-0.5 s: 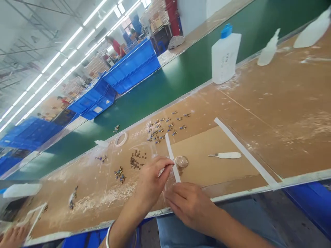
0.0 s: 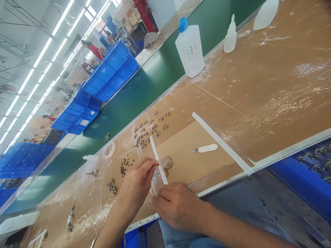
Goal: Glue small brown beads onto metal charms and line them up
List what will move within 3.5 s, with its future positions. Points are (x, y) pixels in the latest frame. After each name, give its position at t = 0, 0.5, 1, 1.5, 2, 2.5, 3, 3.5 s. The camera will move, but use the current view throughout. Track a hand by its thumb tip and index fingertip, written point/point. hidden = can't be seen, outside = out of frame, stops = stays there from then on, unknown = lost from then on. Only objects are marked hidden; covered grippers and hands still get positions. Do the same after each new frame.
blue and gold metal charm: (159, 163) (160, 163) (136, 200) (137, 202) (139, 203) (139, 202) (139, 203) (142, 218)
small brown bead: hidden hidden hidden hidden (140, 205) (140, 204) (139, 204) (143, 218)
left hand: (155, 164)/(160, 164) (157, 162)/(161, 164) (132, 202)/(134, 199) (135, 206)/(138, 203) (137, 205)/(139, 204) (138, 203)/(140, 203) (136, 206)/(139, 203) (139, 227)/(142, 220)
right hand: (157, 205)/(157, 206) (156, 204)/(156, 204) (157, 205)/(152, 206) (156, 206)/(152, 206) (156, 206)/(152, 206) (157, 205)/(152, 205) (155, 205)/(151, 205) (147, 218)/(143, 218)

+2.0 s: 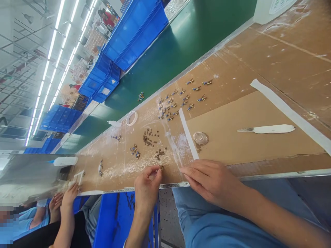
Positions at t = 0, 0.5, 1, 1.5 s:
blue and gold metal charm: (161, 168) (162, 167) (163, 168) (175, 182)
small brown bead: (162, 170) (162, 169) (164, 169) (176, 182)
left hand: (160, 169)/(161, 169) (161, 168)/(162, 169) (161, 170)/(163, 168) (170, 189)/(175, 184)
right hand: (188, 175)/(181, 174) (188, 174)/(182, 173) (186, 174)/(180, 172) (182, 184)/(176, 183)

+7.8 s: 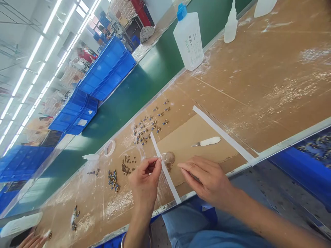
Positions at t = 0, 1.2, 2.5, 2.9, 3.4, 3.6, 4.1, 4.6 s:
blue and gold metal charm: (162, 158) (132, 193) (138, 191) (139, 190) (140, 188) (141, 186) (143, 183) (144, 181)
left hand: (160, 160)/(160, 160) (131, 193)/(132, 195) (136, 192)/(139, 192) (137, 192)/(138, 191) (138, 189)/(140, 189) (140, 186)/(142, 187) (143, 181)/(143, 186) (144, 179)/(144, 184)
right hand: (185, 169)/(178, 168) (165, 195)/(157, 194) (154, 183)/(144, 183) (151, 188)/(142, 187) (148, 186)/(140, 184) (151, 191)/(141, 188) (157, 204)/(150, 206) (157, 204)/(150, 205)

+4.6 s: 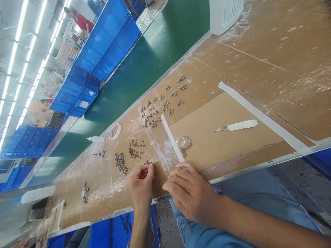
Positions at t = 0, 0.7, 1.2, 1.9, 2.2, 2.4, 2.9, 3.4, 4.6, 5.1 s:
blue and gold metal charm: (153, 165) (156, 163) (152, 171) (159, 198) (156, 200) (157, 205) (160, 217) (161, 210) (149, 143) (158, 136)
small brown bead: hidden hidden (153, 173) (161, 199) (159, 200) (160, 204) (163, 214) (164, 209) hidden hidden
left hand: (154, 163)/(153, 168) (155, 163)/(155, 169) (152, 168)/(151, 171) (160, 204)/(161, 203) (156, 206)/(156, 203) (156, 214)/(155, 210) (158, 233)/(165, 223) (161, 216)/(162, 212) (150, 141)/(150, 143) (126, 155)/(130, 152)
right hand: (172, 189)/(164, 190) (174, 190)/(167, 192) (171, 180)/(163, 181) (167, 200)/(160, 201) (164, 202)/(158, 203) (166, 202)/(159, 204) (168, 210)/(158, 213) (169, 208)/(161, 213) (187, 187)/(175, 189) (197, 188)/(186, 179)

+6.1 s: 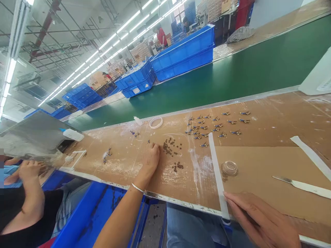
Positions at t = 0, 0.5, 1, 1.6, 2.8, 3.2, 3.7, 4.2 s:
blue and gold metal charm: hidden hidden hidden (166, 165) hidden (185, 163) (223, 159) (234, 158)
left hand: (157, 147)/(160, 149) (167, 169)/(171, 167) (174, 170)/(177, 170) (179, 180)/(184, 179) (164, 166)/(166, 164) (184, 167)/(181, 163) (219, 161)/(216, 159) (230, 159)/(230, 162)
right hand: (233, 206)/(225, 195) (233, 203)/(225, 195) (233, 201)/(225, 195) (233, 200)/(225, 194) (234, 201)/(224, 194) (235, 199)/(227, 193) (239, 198)/(229, 194) (244, 198)/(235, 197)

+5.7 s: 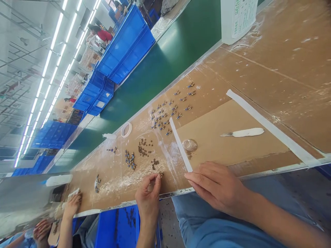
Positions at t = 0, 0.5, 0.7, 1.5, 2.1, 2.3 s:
blue and gold metal charm: (161, 175) (163, 174) (163, 173) (172, 192) (165, 146) (181, 124)
small brown bead: (162, 176) (163, 176) (165, 178) (173, 193) hidden hidden
left hand: (159, 176)/(159, 176) (161, 175)/(162, 177) (162, 174)/(164, 176) (169, 196)/(168, 194) (163, 148)/(165, 150) (178, 123)/(180, 124)
right hand: (193, 180)/(187, 178) (192, 180)/(187, 178) (192, 179)/(186, 177) (178, 195)/(174, 196) (191, 182)/(181, 182) (196, 177)/(186, 175)

